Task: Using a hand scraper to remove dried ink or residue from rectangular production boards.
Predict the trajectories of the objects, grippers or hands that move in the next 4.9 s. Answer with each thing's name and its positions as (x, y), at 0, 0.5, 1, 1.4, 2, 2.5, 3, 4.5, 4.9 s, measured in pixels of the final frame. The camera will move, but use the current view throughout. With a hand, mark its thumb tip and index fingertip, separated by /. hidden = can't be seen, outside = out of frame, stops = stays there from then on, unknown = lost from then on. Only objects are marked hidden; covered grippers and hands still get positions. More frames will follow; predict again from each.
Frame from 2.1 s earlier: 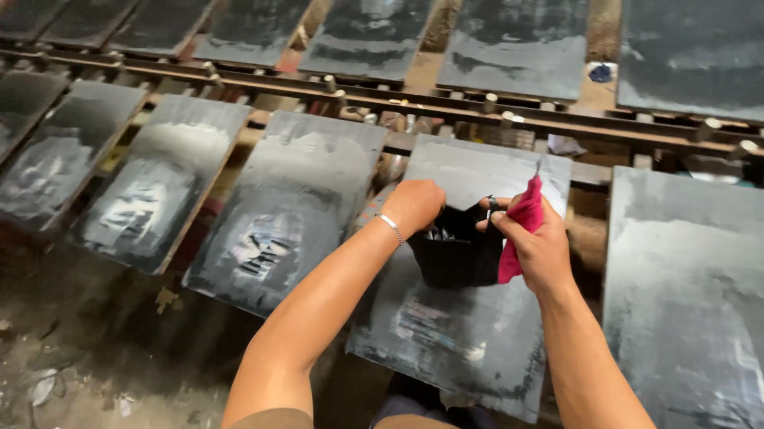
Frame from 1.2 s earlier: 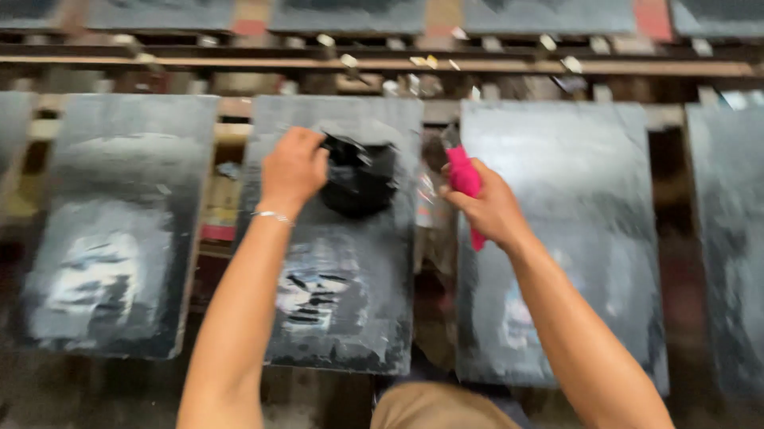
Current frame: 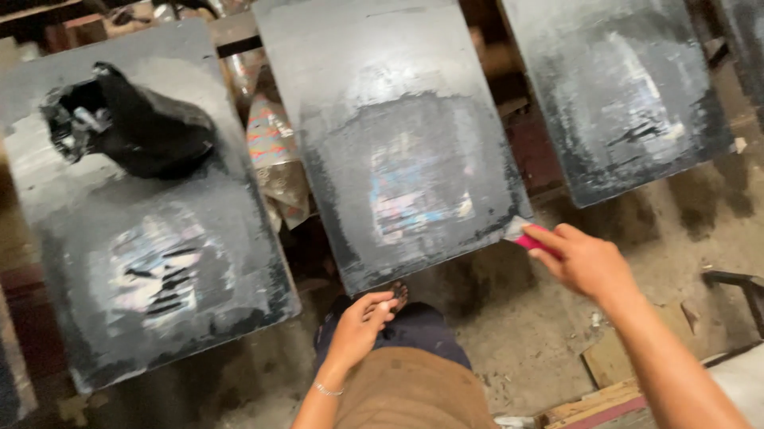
pink-handled scraper: (532, 240) (543, 220) (500, 234) (517, 227) (547, 232) (529, 229) (464, 239) (382, 289) (371, 276)
left hand: (386, 304)/(393, 298) (398, 297)/(405, 294) (464, 283)/(475, 282) (494, 277)/(500, 275) (531, 233)/(543, 231) (514, 238)/(531, 241) (451, 249)/(469, 252) (375, 296)/(385, 294) (368, 284)/(376, 287)
right hand: (532, 255)/(524, 226) (543, 235)/(522, 217) (506, 252)/(481, 232) (518, 237)/(500, 210) (561, 245)/(535, 223) (558, 239)/(513, 226) (490, 249)/(449, 238) (390, 314)/(379, 282) (370, 300)/(372, 270)

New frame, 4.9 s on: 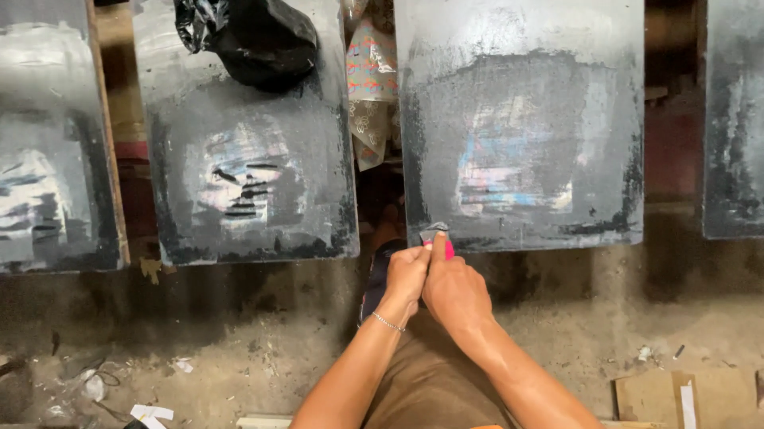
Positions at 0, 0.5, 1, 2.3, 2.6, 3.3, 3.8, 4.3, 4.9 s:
pink-handled scraper: (442, 248) (428, 105) (444, 158) (447, 48) (461, 131) (489, 249) (474, 95) (488, 126) (519, 265)
left hand: (430, 253)/(437, 257) (422, 126)/(426, 136) (442, 168)/(449, 186) (448, 54)/(453, 68) (443, 31)/(449, 58) (473, 247)/(477, 259) (462, 114)/(467, 123) (458, 60)/(469, 77) (499, 260)/(501, 271)
right hand: (435, 271)/(444, 242) (414, 113)/(429, 104) (437, 177)/(445, 149) (442, 56)/(445, 42) (461, 136)/(462, 111) (477, 269)/(487, 235) (462, 111)/(473, 90) (489, 135)/(497, 106) (507, 286)/(513, 254)

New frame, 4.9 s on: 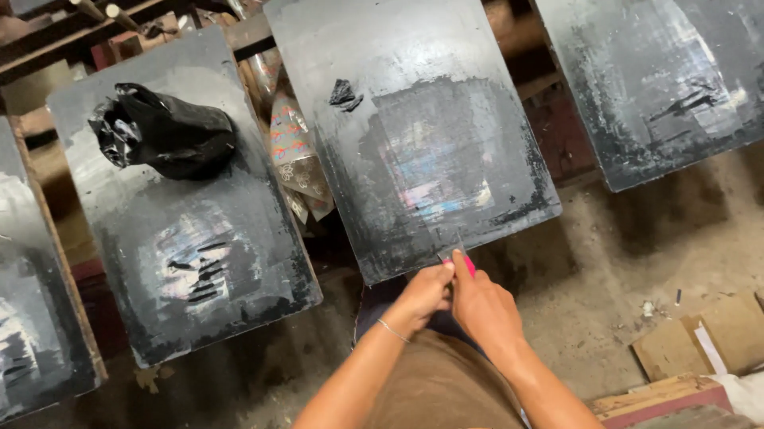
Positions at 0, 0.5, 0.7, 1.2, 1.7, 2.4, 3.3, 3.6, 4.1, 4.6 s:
pink-handled scraper: (464, 263) (431, 192) (404, 136) (391, 119) (495, 249) (466, 212) (410, 111) (481, 192) (509, 247) (468, 142)
left hand: (450, 263)/(458, 273) (429, 195)/(438, 201) (404, 148)/(412, 154) (370, 87)/(385, 99) (407, 165)/(413, 181) (458, 220)/(465, 223) (379, 79)/(395, 86) (366, 98)/(383, 104) (490, 246)/(497, 252) (461, 157)/(469, 163)
right hand: (458, 286)/(457, 254) (422, 208)/(426, 186) (398, 150)/(402, 133) (390, 127)/(396, 100) (494, 255)/(496, 220) (461, 230)/(461, 203) (410, 118)/(413, 86) (479, 198)/(484, 162) (497, 262)/(499, 233) (463, 160)/(462, 140)

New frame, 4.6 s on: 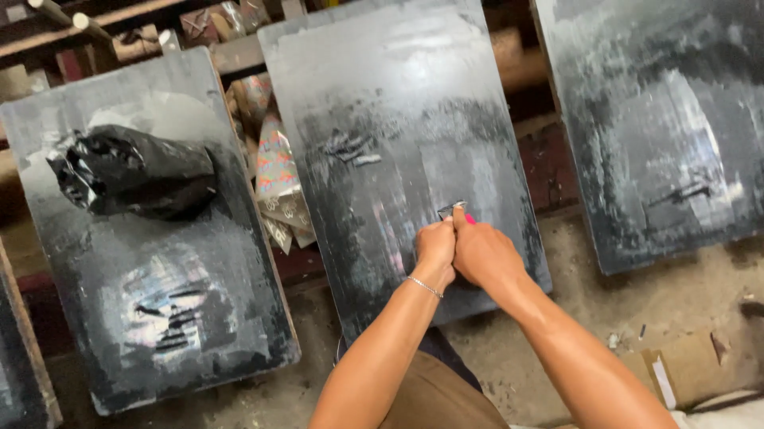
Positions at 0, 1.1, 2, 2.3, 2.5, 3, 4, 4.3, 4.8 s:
pink-handled scraper: (464, 220) (527, 311) (492, 215) (456, 127) (434, 148) (532, 287) (505, 160) (448, 145) (535, 273)
left hand: (455, 221)/(462, 226) (410, 200)/(428, 202) (475, 215)/(482, 220) (445, 132)/(456, 139) (423, 122)/(430, 131) (479, 260)/(486, 273) (485, 169)/(492, 176) (432, 143)/(436, 152) (378, 175)/(397, 175)
right hand: (458, 242)/(459, 214) (526, 322)/(527, 280) (486, 236)/(485, 210) (452, 146)/(450, 127) (440, 165)/(432, 126) (535, 300)/(531, 262) (497, 180)/(493, 169) (450, 158)/(443, 123) (537, 286)/(537, 237)

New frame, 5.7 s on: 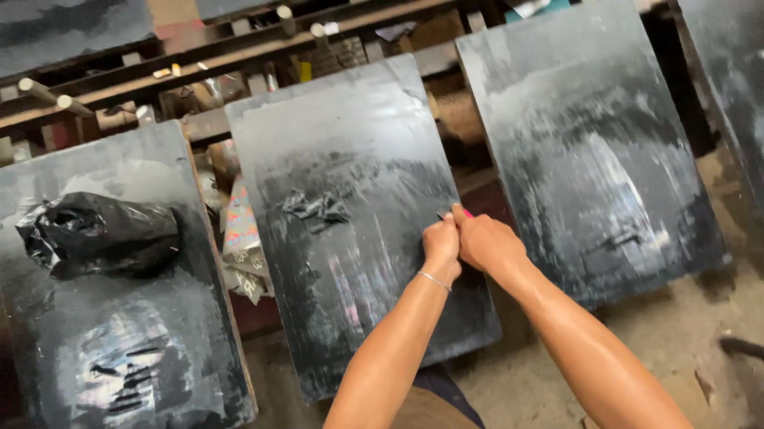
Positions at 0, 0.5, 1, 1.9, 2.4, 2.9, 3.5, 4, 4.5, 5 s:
pink-handled scraper: (463, 216) (397, 237) (480, 341) (502, 342) (431, 355) (409, 316) (380, 282) (407, 282) (424, 312) (459, 385)
clump of dark ink scrapings: (315, 209) (315, 209) (324, 210) (316, 205) (316, 205) (316, 205) (316, 205) (328, 208) (350, 200) (349, 200)
left hand: (452, 217)/(462, 224) (366, 195)/(379, 197) (317, 203)/(320, 233) (495, 339)/(511, 335) (423, 352)/(434, 354) (402, 312)/(409, 315) (348, 233)/(359, 236) (305, 195)/(294, 177) (358, 212)/(356, 196) (351, 214)/(345, 214)
right hand: (457, 234)/(455, 224) (402, 252)/(403, 205) (479, 354)/(486, 306) (508, 361)/(491, 340) (431, 376)/(420, 343) (398, 333)/(404, 307) (384, 295)/(386, 252) (404, 285)/(408, 249) (421, 320)/(427, 277) (455, 395)/(462, 344)

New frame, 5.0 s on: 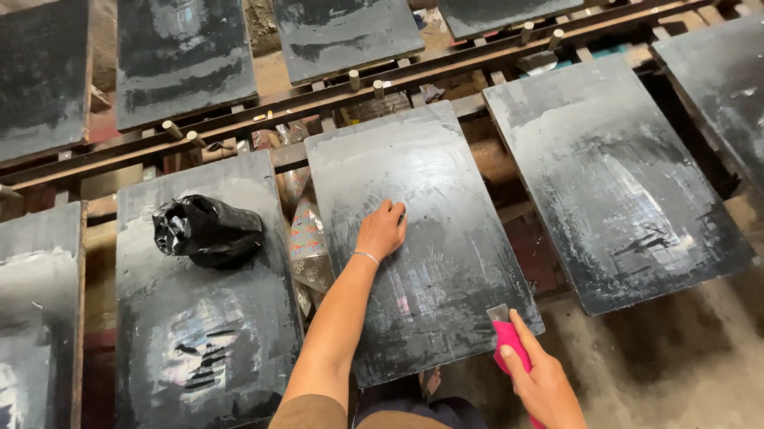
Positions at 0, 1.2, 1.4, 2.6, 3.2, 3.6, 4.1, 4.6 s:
black plastic bag: (208, 231) (203, 238) (205, 237) (203, 230) (203, 230) (203, 230) (200, 225) (185, 232)
pink-handled scraper: (510, 344) (207, 207) (221, 208) (342, 351) (471, 383) (400, 350) (264, 329) (185, 203)
left hand: (403, 218)/(398, 218) (188, 216)/(197, 215) (189, 219)/(200, 218) (327, 233)/(334, 220) (389, 222)/(388, 222) (159, 205)/(161, 207) (174, 215)/(178, 215) (141, 233)/(137, 224)
right hand: (506, 350)/(509, 311) (187, 209)/(199, 207) (203, 208)/(214, 207) (321, 347)/(332, 334) (448, 379)/(451, 372) (377, 350)/(380, 344) (241, 332)/(249, 324) (167, 216)/(193, 210)

